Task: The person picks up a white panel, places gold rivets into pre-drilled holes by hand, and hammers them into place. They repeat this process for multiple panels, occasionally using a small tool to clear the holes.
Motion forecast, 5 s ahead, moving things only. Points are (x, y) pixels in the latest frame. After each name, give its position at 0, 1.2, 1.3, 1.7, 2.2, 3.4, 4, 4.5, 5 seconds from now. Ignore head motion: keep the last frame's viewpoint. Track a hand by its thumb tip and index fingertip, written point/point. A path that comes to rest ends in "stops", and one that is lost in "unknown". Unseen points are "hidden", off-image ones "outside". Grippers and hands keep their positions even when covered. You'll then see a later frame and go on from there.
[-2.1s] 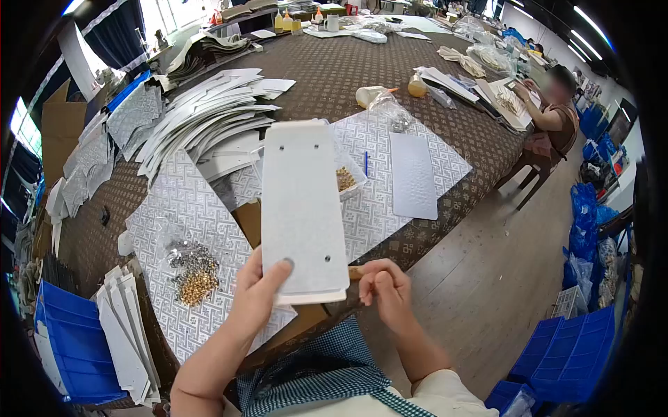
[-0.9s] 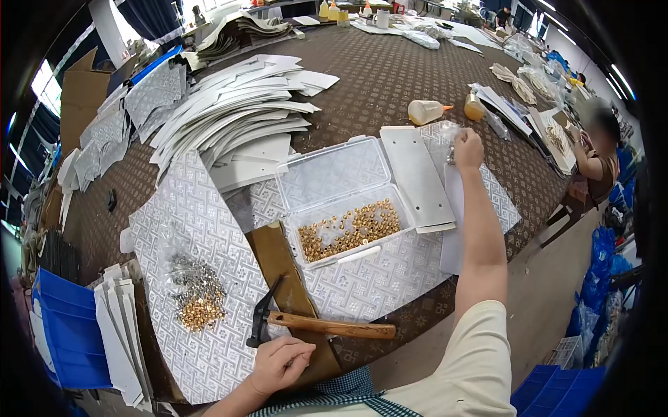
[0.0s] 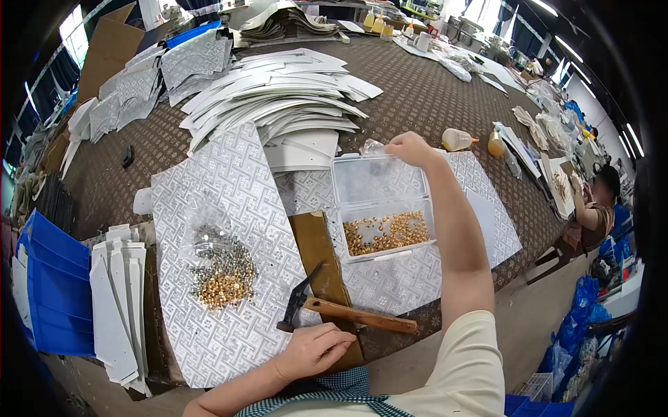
hammer with wooden handle: (344, 312) (344, 312) (344, 312) (344, 312) (344, 312) (340, 298) (356, 292) (360, 289) (360, 289)
white panel with punched holes: (109, 318) (109, 318) (109, 318) (109, 318) (109, 318) (109, 318) (109, 303) (127, 339) (231, 402)
left hand: (347, 345)/(351, 337) (347, 345)/(351, 336) (348, 345)/(352, 338) (343, 365)/(347, 360) (247, 397)/(249, 395) (136, 359)/(110, 329) (109, 305)/(95, 283) (121, 323)/(105, 296) (223, 377)/(217, 359)
right hand: (387, 151)/(388, 152) (370, 116)/(370, 119) (363, 134)/(360, 136) (309, 227)/(302, 234) (228, 290)/(230, 286) (344, 319)/(339, 302) (357, 309)/(356, 298) (278, 397)/(271, 354) (259, 384)/(263, 381)

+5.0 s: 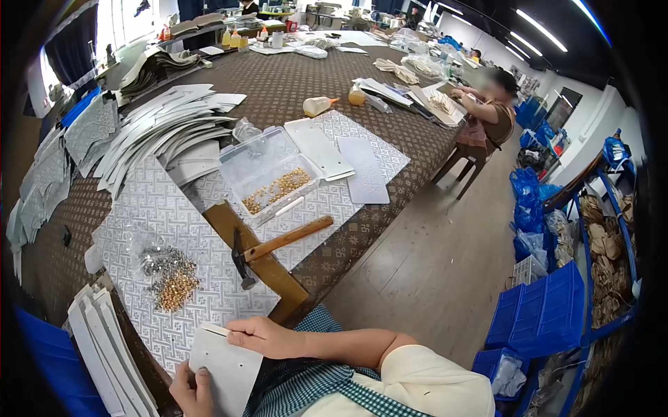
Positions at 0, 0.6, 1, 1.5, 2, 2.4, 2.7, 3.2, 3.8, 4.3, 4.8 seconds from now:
white panel with punched holes: (221, 377) (219, 376) (215, 377) (221, 389) (219, 393) (211, 384) (202, 373) stops
left hand: (206, 361)/(196, 349) (215, 368)/(206, 362) (215, 367)/(205, 362) (222, 379)/(211, 374) (218, 381)/(208, 376) (201, 365)/(196, 361) (193, 350)/(184, 347) stops
right hand: (227, 338)/(233, 341) (226, 296)/(222, 291) (196, 279)/(195, 276) (194, 295)/(196, 293) (198, 333)/(200, 327) (222, 331)/(229, 325) (215, 322)/(229, 318) (215, 322)/(228, 317) (180, 301)/(181, 298) (198, 327)/(196, 325) (228, 292)/(219, 282)

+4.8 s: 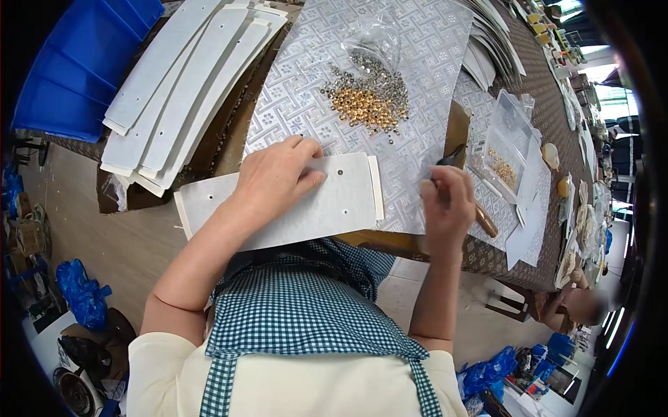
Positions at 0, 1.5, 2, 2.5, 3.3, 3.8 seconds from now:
hammer with wooden handle: (473, 206) (405, 207) (452, 196) stops
white panel with punched holes: (284, 203) (279, 206) (284, 204) (270, 191) (267, 172) (285, 179)
small silver rivet cap: (340, 172) (340, 172) (340, 172) (292, 151) (270, 125) (325, 135)
left hand: (315, 178)/(313, 157) (310, 181)/(308, 157) (315, 181)/(309, 160) (271, 168)/(256, 151) (254, 146)/(241, 137) (302, 148)/(289, 131)
right hand: (424, 187)/(433, 173) (401, 223)/(412, 223) (441, 180)/(444, 173) (380, 133)/(381, 131) (350, 166)/(353, 163) (362, 170)/(374, 176)

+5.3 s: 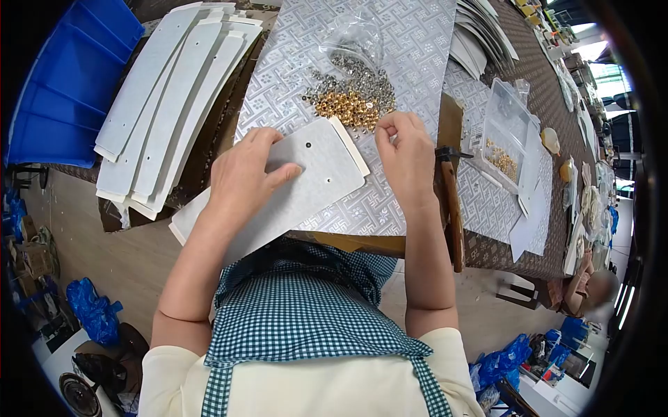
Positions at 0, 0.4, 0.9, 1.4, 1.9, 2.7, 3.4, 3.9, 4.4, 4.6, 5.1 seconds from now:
hammer with wooden handle: (451, 193) (451, 193) (451, 193) (451, 193) (447, 194) (402, 218) (421, 220) (450, 212) stops
white panel with punched holes: (273, 190) (271, 191) (267, 195) (266, 195) (267, 195) (264, 197) (263, 195) (325, 148) (308, 258) (295, 238) (274, 247)
small silver rivet cap: hidden hidden (341, 173) (326, 179) (327, 180) (327, 180) (327, 180) hidden hidden hidden hidden
left hand: (294, 169)/(275, 141) (294, 170)/(274, 143) (296, 171)/(275, 141) (296, 169)/(275, 142) (294, 171)/(275, 142) (295, 172)/(275, 142) (293, 169)/(274, 142) (261, 127)/(272, 118) (335, 256)/(334, 214) (320, 226)/(300, 213) (300, 233)/(282, 222)
right hand: (382, 129)/(384, 127) (364, 136)/(365, 134) (348, 174)/(350, 169) (332, 184)/(333, 175) (442, 194)/(457, 189) (398, 230)/(403, 210) (417, 238)/(420, 224) (407, 222)/(409, 196) (388, 247)/(380, 236) (387, 204)/(381, 198) (376, 128)/(378, 126)

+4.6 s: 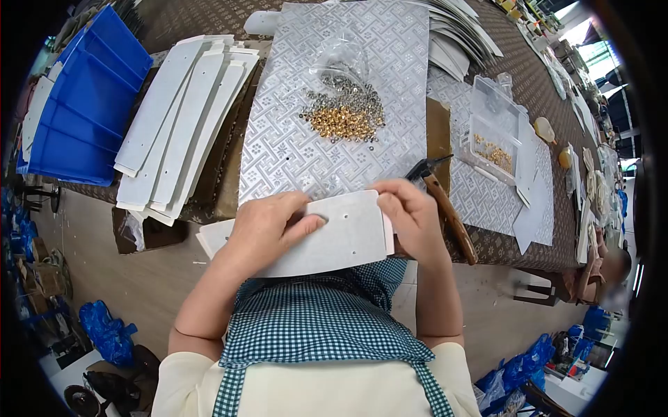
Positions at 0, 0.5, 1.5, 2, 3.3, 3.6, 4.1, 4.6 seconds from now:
white panel with punched holes: (299, 236) (281, 247) (273, 243) (277, 218) stops
small silver rivet cap: hidden hidden (210, 245) (216, 226) stops
left hand: (320, 223)/(302, 214) (304, 232)/(287, 225) (297, 225)/(283, 217) (302, 194)/(289, 181) stops
right hand: (379, 199)/(374, 195) (367, 136)/(368, 134) (353, 188)/(358, 185) (357, 192)/(376, 198) (373, 155)/(376, 150) (334, 187)/(339, 181) (326, 190)/(330, 182) (431, 188)/(445, 175)

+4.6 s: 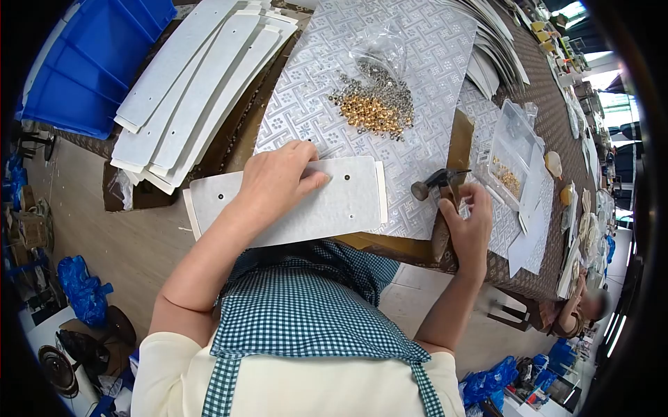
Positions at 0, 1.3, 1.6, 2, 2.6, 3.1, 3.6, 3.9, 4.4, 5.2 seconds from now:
hammer with wooden handle: (453, 208) (406, 213) (449, 206) stops
white panel with punched holes: (288, 203) (287, 203) (288, 203) (287, 204) (270, 180) (274, 182) (293, 177) stops
left hand: (322, 178)/(307, 162) (316, 179)/(306, 162) (318, 180)/(307, 163) (315, 182)/(303, 166) (252, 159)/(238, 152) (265, 158)/(251, 149) (305, 148)/(295, 132) (304, 148)/(293, 131) (311, 159)/(295, 132) (311, 160)/(295, 133)
right hand: (447, 199)/(464, 190) (402, 223)/(410, 214) (444, 213)/(452, 200) (395, 142)/(395, 137) (360, 166)/(359, 160) (361, 174)/(363, 166) (371, 173)/(384, 181) (368, 171)/(383, 180) (385, 168)/(392, 167) (402, 136)/(404, 135)

